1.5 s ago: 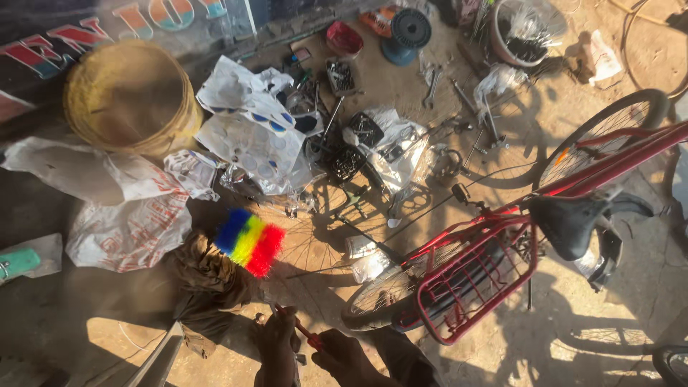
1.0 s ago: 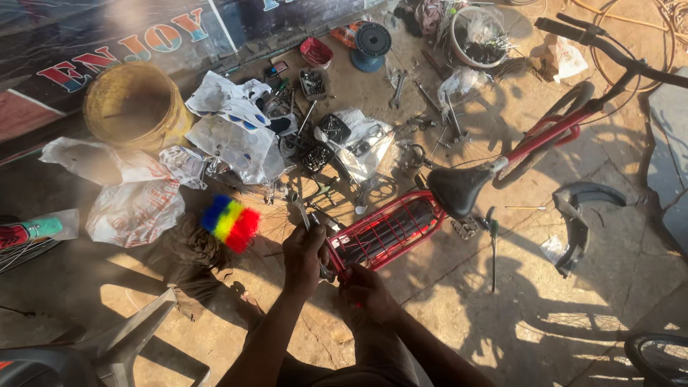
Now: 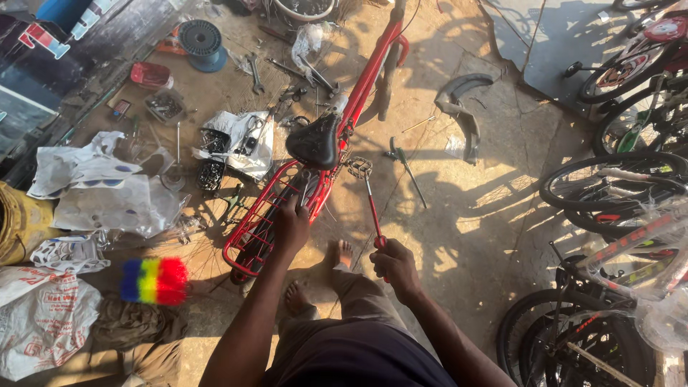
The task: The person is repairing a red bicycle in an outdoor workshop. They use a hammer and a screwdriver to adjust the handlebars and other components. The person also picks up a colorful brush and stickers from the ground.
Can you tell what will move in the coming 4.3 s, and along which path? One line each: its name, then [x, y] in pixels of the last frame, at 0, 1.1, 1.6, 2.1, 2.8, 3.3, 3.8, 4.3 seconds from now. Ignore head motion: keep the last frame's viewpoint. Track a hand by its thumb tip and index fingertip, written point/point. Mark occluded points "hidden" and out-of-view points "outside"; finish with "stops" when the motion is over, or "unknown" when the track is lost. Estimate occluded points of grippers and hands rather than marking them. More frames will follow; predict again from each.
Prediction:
red-handled screwdriver: [375, 215] [453, 113] [463, 39] outside outside outside outside outside
red bicycle: [360, 97] [360, 97] [360, 97] [378, 59] [361, 68] [378, 103] [374, 121] [367, 115]
metal wrench: [303, 193] [316, 122] [398, 52] [398, 52] [398, 52] [398, 52] hidden hidden
black handlebar grip: outside outside outside hidden hidden [481, 9] [473, 56] hidden
left hand: [302, 206]/[301, 200] [297, 146]/[281, 137] [457, 29]/[459, 33] outside outside outside [441, 27]/[446, 33] [441, 20]/[439, 36]
right hand: [374, 256]/[374, 249] [456, 137]/[454, 135] [476, 62]/[468, 65] [521, 7]/outside outside outside outside outside

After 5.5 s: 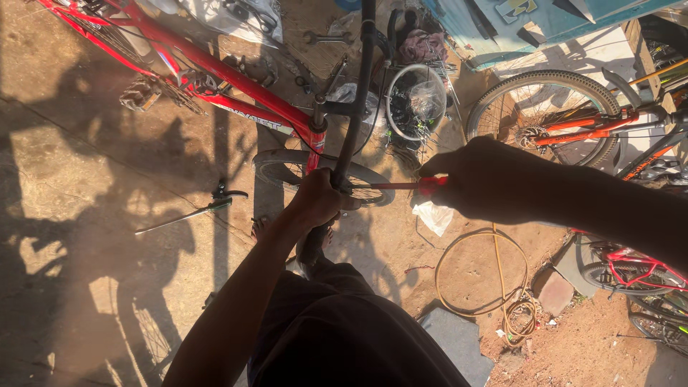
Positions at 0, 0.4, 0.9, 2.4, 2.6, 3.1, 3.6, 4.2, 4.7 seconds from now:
red-handled screwdriver: [411, 185] [397, 188] [393, 179] [400, 169] [410, 171] [423, 182] [418, 176] [431, 185] [423, 187]
red bicycle: [245, 86] [240, 78] [236, 83] [239, 92] [259, 98] [272, 95] [269, 97] [278, 108] [316, 120]
black handlebar grip: [313, 242] [317, 246] [323, 240] [319, 232] [319, 231] [308, 229] [317, 239] hidden hidden
left hand: [359, 204]/[343, 195] [359, 204]/[347, 197] [365, 200]/[349, 192] [360, 199]/[347, 193] [360, 195]/[346, 192] [359, 191]/[342, 190] [360, 201]/[342, 195] [363, 183]/[345, 174] [380, 198]/[360, 201]
right hand: [434, 199]/[426, 194] [444, 206]/[423, 188] [429, 199]/[425, 181] [419, 173]/[417, 152] [428, 177]/[431, 175] [441, 194]/[431, 187] [449, 192]/[435, 181] [445, 201]/[443, 187] [425, 195]/[415, 182]

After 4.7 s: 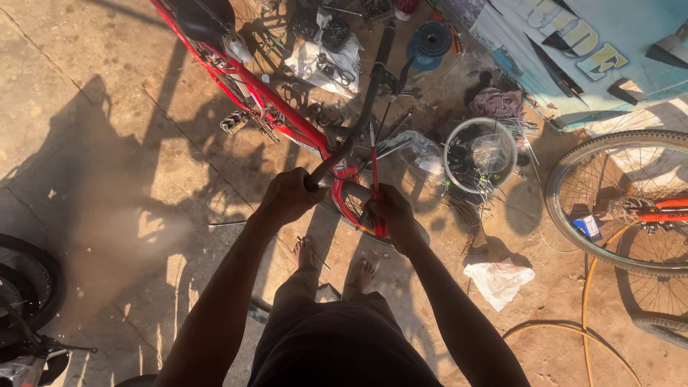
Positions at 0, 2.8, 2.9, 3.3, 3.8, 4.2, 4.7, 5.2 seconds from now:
red-handled screwdriver: [376, 190] [434, 177] [441, 185] [466, 212] [427, 211] [448, 191] [455, 198] [460, 167]
claw hammer: hidden [425, 178] [439, 190] [450, 197] [416, 203] [447, 179] [451, 180] [452, 160]
red bicycle: [279, 105] hidden [262, 119] [311, 73] [318, 84] [302, 88] [307, 85] [309, 87]
right hand: [375, 198]/[371, 185] [425, 178]/[428, 179] [429, 182]/[434, 186] [444, 205]/[440, 188] [409, 209]/[399, 195] [429, 169]/[426, 159] [433, 183]/[433, 162] [436, 155]/[439, 142]

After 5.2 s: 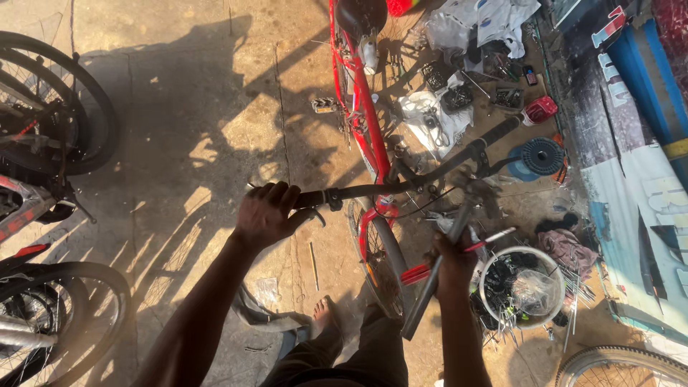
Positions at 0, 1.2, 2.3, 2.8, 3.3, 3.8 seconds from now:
red-handled screwdriver: [451, 257] [444, 272] [469, 270] [459, 260] [417, 265] [420, 279]
claw hammer: [447, 247] [448, 260] [466, 262] [452, 251] [417, 254] [423, 269]
red bicycle: [368, 118] [371, 121] [374, 108] [373, 108] [367, 101] [375, 110]
black handlebar grip: [285, 202] [274, 209] [276, 201] [277, 215] [277, 202] [276, 211]
left hand: [306, 200]/[292, 196] [299, 203]/[288, 202] [288, 197]/[288, 199] [294, 208]/[287, 211] [297, 198]/[288, 199] [297, 204]/[288, 205]
right hand: [437, 235]/[446, 226] [424, 246]/[433, 246] [453, 255]/[467, 238] [443, 249]/[450, 235] [406, 259]/[416, 228] [415, 257]/[419, 244]

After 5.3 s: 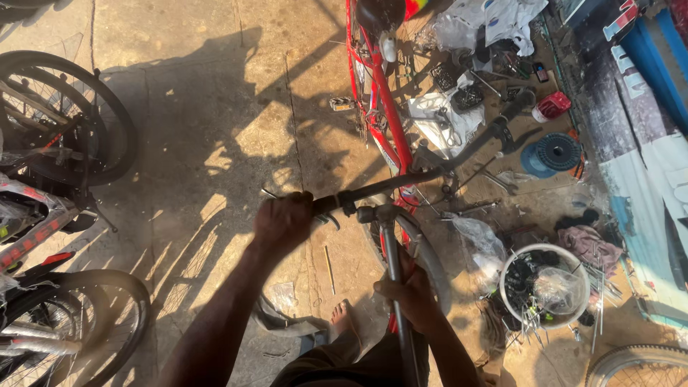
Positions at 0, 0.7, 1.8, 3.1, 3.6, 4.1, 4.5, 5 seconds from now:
red-handled screwdriver: [394, 312] [401, 298] hidden [415, 196] [419, 196] [432, 189] [416, 193] [414, 191]
claw hammer: [394, 274] [405, 269] [378, 272] [366, 176] [357, 197] [377, 178] [355, 172] [355, 169]
red bicycle: [389, 113] [388, 111] [388, 108] [384, 113] [371, 115] [371, 108] [350, 111] [359, 113]
black handlebar grip: [290, 213] [284, 214] [292, 218] [291, 216] [277, 234] [180, 219] [305, 195] [301, 203]
black brake lever clamp: [346, 202] [334, 206] [343, 204] [335, 207] [322, 217] [345, 208] [342, 211] [338, 216]
left hand: [309, 210]/[302, 212] [306, 213]/[302, 208] [315, 221]/[314, 211] [317, 217]/[314, 204] [304, 242]/[299, 237] [214, 226]/[206, 218] [330, 207]/[323, 203] [326, 199]/[329, 205]
right hand: [406, 272]/[411, 244] [397, 272]/[401, 234] [390, 281]/[392, 267] [356, 190]/[365, 158] [367, 207]/[364, 196] [376, 197]/[380, 185] [366, 189]/[364, 177] [367, 191]/[364, 180]

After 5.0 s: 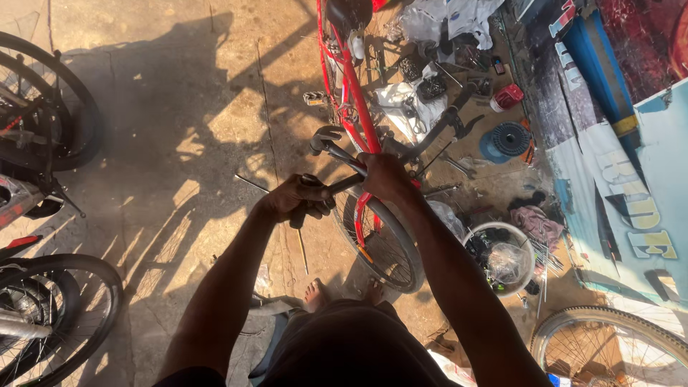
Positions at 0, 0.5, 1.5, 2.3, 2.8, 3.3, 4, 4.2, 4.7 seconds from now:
red-handled screwdriver: [414, 184] hidden hidden hidden [421, 257] [470, 272] [403, 283] hidden hidden
claw hammer: [355, 163] [398, 211] [375, 257] [413, 262] [432, 248] [485, 264] [398, 283] [356, 284] [273, 306]
red bicycle: [358, 108] [372, 111] [355, 113] [372, 108] [380, 94] [389, 103] [392, 112] [396, 127] [394, 120]
black brake lever clamp: [341, 212] [337, 217] [323, 211] [331, 205] [336, 207] [318, 205] [314, 218] hidden hidden
left hand: [328, 195]/[330, 201] [322, 183]/[324, 191] [310, 168]/[317, 181] [381, 187]/[363, 183] [402, 174]/[404, 159] [403, 183]/[402, 168] [408, 192]/[412, 177] [397, 196]/[403, 177] [414, 200]/[414, 180]
right hand: [368, 186]/[364, 175] [381, 223]/[385, 196] [369, 257]/[376, 250] [395, 256]/[402, 247] [429, 229]/[434, 238] [470, 248]/[477, 253] [385, 266]/[392, 262] [342, 283]/[350, 280] [282, 323]/[275, 309]

